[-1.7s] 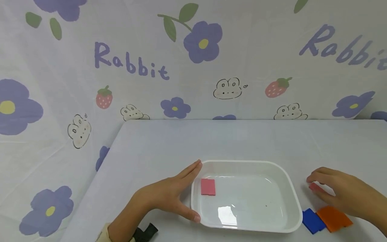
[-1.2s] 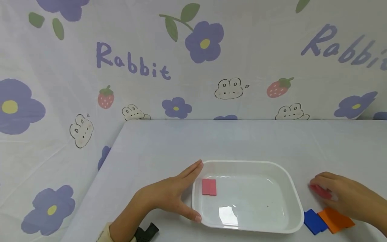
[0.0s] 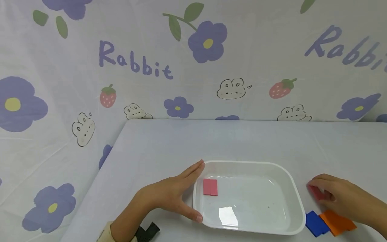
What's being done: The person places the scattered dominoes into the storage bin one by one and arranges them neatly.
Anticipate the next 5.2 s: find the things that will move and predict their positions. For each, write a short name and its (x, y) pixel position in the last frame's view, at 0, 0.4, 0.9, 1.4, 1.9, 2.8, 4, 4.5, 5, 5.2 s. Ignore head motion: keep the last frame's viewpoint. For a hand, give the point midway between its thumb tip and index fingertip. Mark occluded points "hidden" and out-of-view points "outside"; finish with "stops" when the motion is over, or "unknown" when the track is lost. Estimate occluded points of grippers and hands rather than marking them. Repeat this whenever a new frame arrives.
pink domino: (318, 192) (318, 192) (318, 192) (319, 187) (318, 182) (301, 175) (285, 175) (278, 174) (269, 175) (266, 177)
right hand: (304, 189) (302, 191) (303, 190) (305, 186) (303, 183) (288, 174) (276, 176) (269, 175) (260, 175) (257, 177)

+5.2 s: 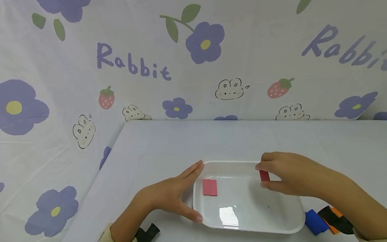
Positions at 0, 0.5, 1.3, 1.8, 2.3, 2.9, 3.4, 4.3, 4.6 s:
pink domino: (264, 176) (256, 180) (249, 183) (243, 183) (237, 185) (230, 187) (227, 188) (221, 189) (220, 189)
right hand: (256, 177) (249, 181) (244, 183) (239, 183) (234, 182) (230, 184) (227, 184) (219, 182) (219, 182)

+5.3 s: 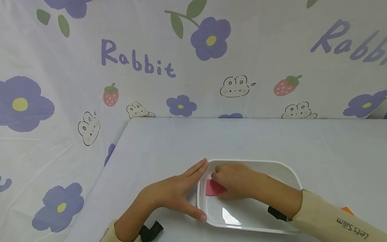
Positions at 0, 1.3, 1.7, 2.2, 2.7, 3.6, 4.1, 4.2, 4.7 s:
right hand: (219, 183) (216, 181) (217, 184) (219, 184) (218, 183) (228, 173) (258, 169) (263, 171) (297, 184)

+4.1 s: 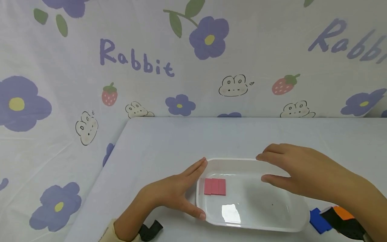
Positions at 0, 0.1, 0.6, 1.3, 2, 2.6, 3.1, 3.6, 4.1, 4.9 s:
orange domino: hidden (335, 217) (335, 217) (335, 217) (337, 219) (336, 219) (334, 216) (329, 208) (316, 196) (315, 189)
orange domino: (346, 214) (346, 214) (346, 214) (346, 214) (349, 221) (348, 221) (347, 220) (342, 212) (330, 204) (331, 211)
right hand: (256, 168) (261, 169) (295, 182) (319, 210) (318, 215) (316, 216) (317, 215) (314, 204) (306, 195) (304, 186)

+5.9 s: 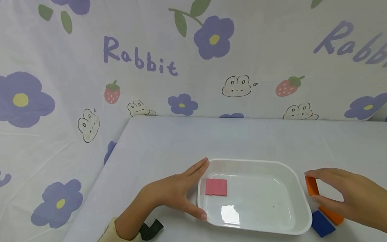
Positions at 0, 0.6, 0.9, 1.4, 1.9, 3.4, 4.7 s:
orange domino: (311, 186) (303, 184) (295, 181) (286, 179) (279, 176) (256, 174) (240, 180)
right hand: (301, 182) (291, 181) (284, 179) (276, 176) (270, 174) (251, 172) (237, 179)

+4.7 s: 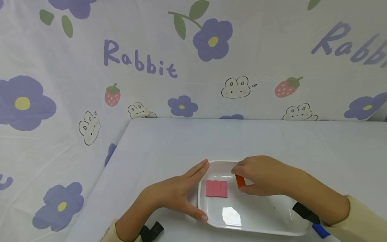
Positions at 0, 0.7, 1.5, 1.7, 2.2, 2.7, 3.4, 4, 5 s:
orange domino: (240, 181) (241, 184) (237, 190) (237, 190) (235, 190) (232, 190) stops
right hand: (237, 180) (239, 180) (234, 185) (234, 185) (231, 187) (229, 187) (226, 187) (231, 185) (282, 186)

